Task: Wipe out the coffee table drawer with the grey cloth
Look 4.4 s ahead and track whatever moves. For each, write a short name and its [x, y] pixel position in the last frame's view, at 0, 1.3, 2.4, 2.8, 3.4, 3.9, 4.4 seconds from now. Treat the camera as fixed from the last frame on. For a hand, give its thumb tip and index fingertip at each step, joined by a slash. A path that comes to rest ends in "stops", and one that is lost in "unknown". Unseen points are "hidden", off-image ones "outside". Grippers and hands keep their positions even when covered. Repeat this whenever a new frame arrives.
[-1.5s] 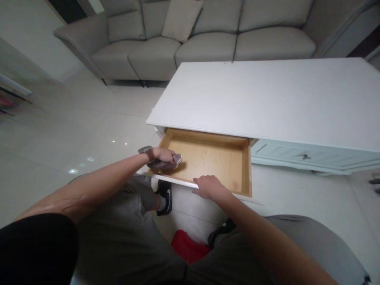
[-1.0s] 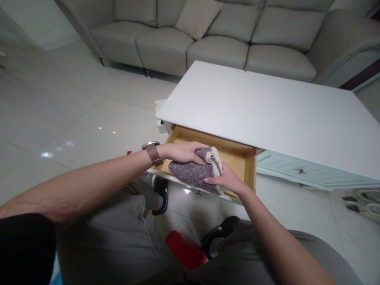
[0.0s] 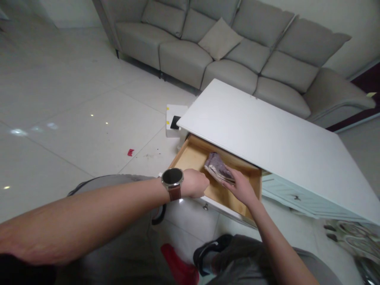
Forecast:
grey patterned cloth: [218, 169] [204, 157] [214, 181] [183, 166] stops
left hand: [203, 193]/[202, 190] [210, 167]/[210, 157] [210, 184]/[210, 185] [178, 171]/[179, 172] [181, 171]/[181, 173] [187, 170]/[186, 171] [185, 169]/[184, 172]
right hand: [225, 180]/[225, 170] [217, 204]/[211, 204] stops

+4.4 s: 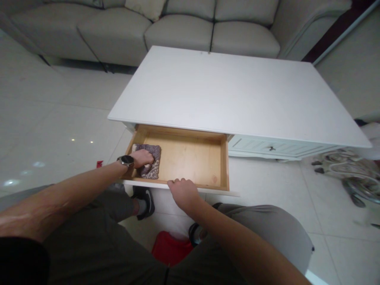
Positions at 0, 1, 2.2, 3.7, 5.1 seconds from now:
grey patterned cloth: [147, 162] [149, 158] [153, 156] stops
left hand: [148, 162]/[148, 166] [152, 160]/[153, 162] [155, 158]/[155, 161] stops

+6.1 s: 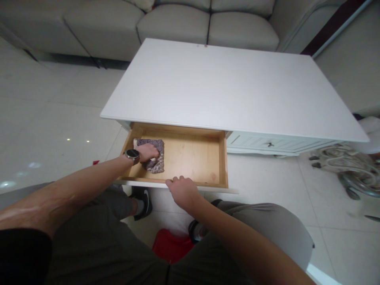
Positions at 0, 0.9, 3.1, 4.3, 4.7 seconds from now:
grey patterned cloth: hidden [166, 153] [215, 168] [225, 154] [222, 175]
right hand: [172, 186]/[171, 185] [172, 186]/[170, 185] [169, 186]/[166, 185] [167, 186]/[162, 181] unknown

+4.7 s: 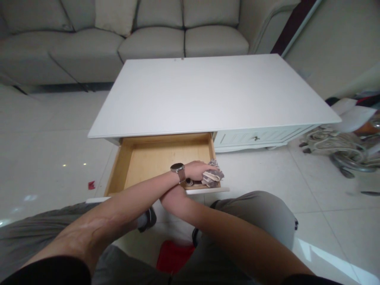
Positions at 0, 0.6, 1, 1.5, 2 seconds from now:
grey patterned cloth: [212, 174] [188, 162] [176, 155] stops

